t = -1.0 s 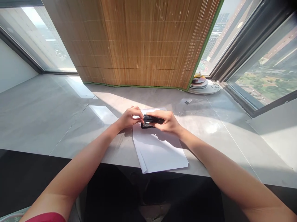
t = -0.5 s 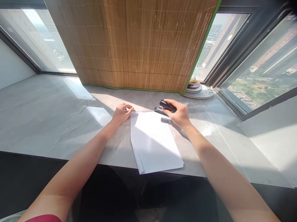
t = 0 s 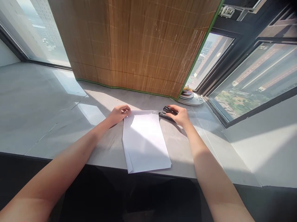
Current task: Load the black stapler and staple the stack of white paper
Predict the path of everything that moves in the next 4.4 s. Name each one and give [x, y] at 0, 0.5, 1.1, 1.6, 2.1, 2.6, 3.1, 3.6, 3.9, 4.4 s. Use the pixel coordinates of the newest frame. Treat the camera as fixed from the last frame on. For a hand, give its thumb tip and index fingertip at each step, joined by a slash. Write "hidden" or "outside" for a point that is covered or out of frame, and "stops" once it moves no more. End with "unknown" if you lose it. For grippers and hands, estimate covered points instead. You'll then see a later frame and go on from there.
black stapler: [168, 113] [163, 116] [159, 116] [158, 117] [158, 116] [157, 116] [165, 113] [166, 110] [153, 114] [142, 126]
stack of white paper: [145, 141] [140, 145] [140, 148] [141, 147] [141, 147] [141, 146] stops
left hand: [131, 112]/[130, 113] [132, 111]/[130, 115] [133, 112]/[131, 116] [133, 112]/[130, 116] [133, 112]/[130, 116] [133, 113]/[131, 116] [131, 113]/[130, 115] [129, 110]/[129, 111] [123, 105]/[125, 109] [121, 102]/[115, 109]
right hand: [166, 114]/[166, 108] [160, 116]/[158, 112] [157, 115]/[153, 112] [157, 115]/[152, 112] [156, 116]/[152, 115] [157, 119]/[153, 116] [166, 115]/[164, 107] [165, 112]/[166, 108] [153, 116]/[152, 110] [144, 125]/[145, 118]

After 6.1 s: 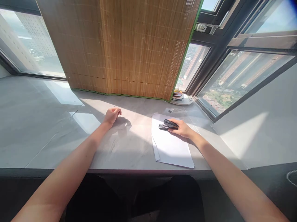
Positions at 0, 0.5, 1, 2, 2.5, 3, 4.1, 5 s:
black stapler: [169, 125] [170, 126] [170, 126] [170, 126] [170, 126] [121, 122] [93, 124] [93, 124]
stack of white paper: [171, 142] [172, 142] [172, 142] [172, 142] [172, 142] [120, 138] [90, 141] [90, 141]
left hand: [120, 112]/[119, 116] [122, 110]/[124, 114] [122, 113]/[126, 114] [122, 113]/[127, 115] [117, 108]/[117, 112] [52, 103]/[63, 114] [64, 126]/[57, 123] [63, 126]/[57, 124]
right hand: [169, 130]/[165, 123] [182, 114]/[185, 121] [178, 117]/[182, 124] [173, 118]/[175, 118] [169, 116]/[165, 113] [132, 115]/[129, 111] [151, 126]/[148, 127] [167, 114]/[171, 120]

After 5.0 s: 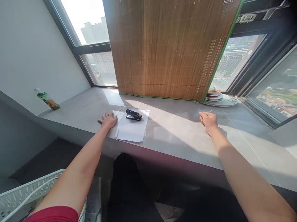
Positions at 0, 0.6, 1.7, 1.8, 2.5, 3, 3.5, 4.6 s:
black stapler: [134, 115] [134, 115] [134, 115] [134, 115] [134, 115] [134, 115] [171, 121] [172, 120]
stack of white paper: [133, 125] [133, 125] [133, 125] [133, 125] [154, 133] [172, 135] stops
left hand: [116, 115]/[113, 114] [104, 110]/[107, 114] [121, 117]/[120, 115] [125, 120]/[124, 113] [149, 128]/[146, 118] [165, 130]/[161, 120] [165, 130]/[161, 120] [159, 101]/[164, 104]
right hand: [199, 112]/[203, 119] [193, 114]/[199, 120] [192, 114]/[199, 120] [192, 114]/[199, 120] [191, 114]/[198, 119] [182, 119]/[183, 118] [177, 123]/[174, 121] [181, 119]/[178, 119]

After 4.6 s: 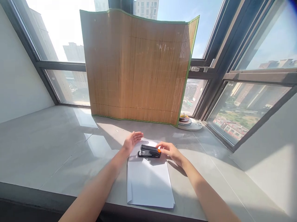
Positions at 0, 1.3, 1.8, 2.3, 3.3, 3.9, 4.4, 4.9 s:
black stapler: [149, 152] [149, 152] [153, 141] [154, 141] [149, 161] stops
small strip of staples: hidden hidden hidden hidden [147, 141] [148, 141] [157, 134] hidden
left hand: [135, 130]/[141, 131] [134, 129]/[141, 131] [140, 131]/[146, 134] [144, 134]/[147, 135] [151, 141]/[148, 148] [151, 142]/[148, 149] [148, 137]/[148, 146] [142, 132]/[144, 142]
right hand: [159, 150]/[156, 149] [152, 155]/[149, 150] [160, 149]/[153, 141] [160, 147]/[154, 142] [155, 151]/[150, 142] [154, 151]/[150, 144] [163, 140]/[160, 135] unknown

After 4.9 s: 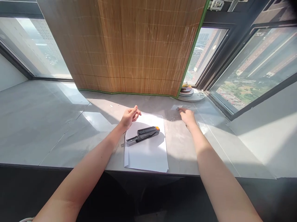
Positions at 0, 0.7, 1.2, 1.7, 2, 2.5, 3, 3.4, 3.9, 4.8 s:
black stapler: [146, 134] [146, 134] [146, 134] [146, 134] [146, 134] [147, 128] [150, 123] [151, 122] [152, 120] [146, 127]
left hand: [138, 105]/[141, 116] [115, 110]/[117, 107] [110, 111]/[114, 107] [112, 107]/[114, 108] [122, 108]/[126, 106] [134, 111]/[135, 110] [138, 117]/[138, 117] [139, 123]/[140, 123] [140, 123]/[139, 122] [140, 136]/[141, 120]

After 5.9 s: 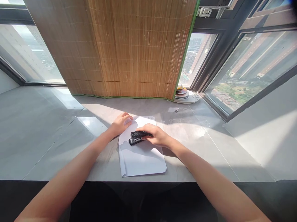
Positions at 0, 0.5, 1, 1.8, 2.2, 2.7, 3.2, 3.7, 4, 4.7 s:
black stapler: [140, 137] [162, 113] [162, 118] [156, 120] [154, 121] [153, 121] [155, 119] [161, 113] [148, 123] [144, 133]
stack of white paper: [141, 147] [141, 150] [142, 154] [142, 157] [143, 158] [143, 157] [144, 157] [143, 154] [141, 157] [141, 154]
left hand: [131, 122]/[133, 120] [127, 120]/[133, 121] [130, 121]/[135, 122] [133, 124]/[137, 123] [134, 124]/[137, 123] [134, 124]/[137, 123] [133, 124]/[137, 124] [134, 123]/[137, 123] [133, 123]/[136, 121] [121, 110]/[119, 118]
right hand: [143, 136]/[135, 131] [165, 115]/[161, 108] [165, 118]/[158, 112] [153, 117]/[149, 114] [152, 119]/[148, 117] [151, 120]/[147, 118] [154, 122]/[149, 116] [161, 114]/[160, 109] [146, 124]/[146, 117] unknown

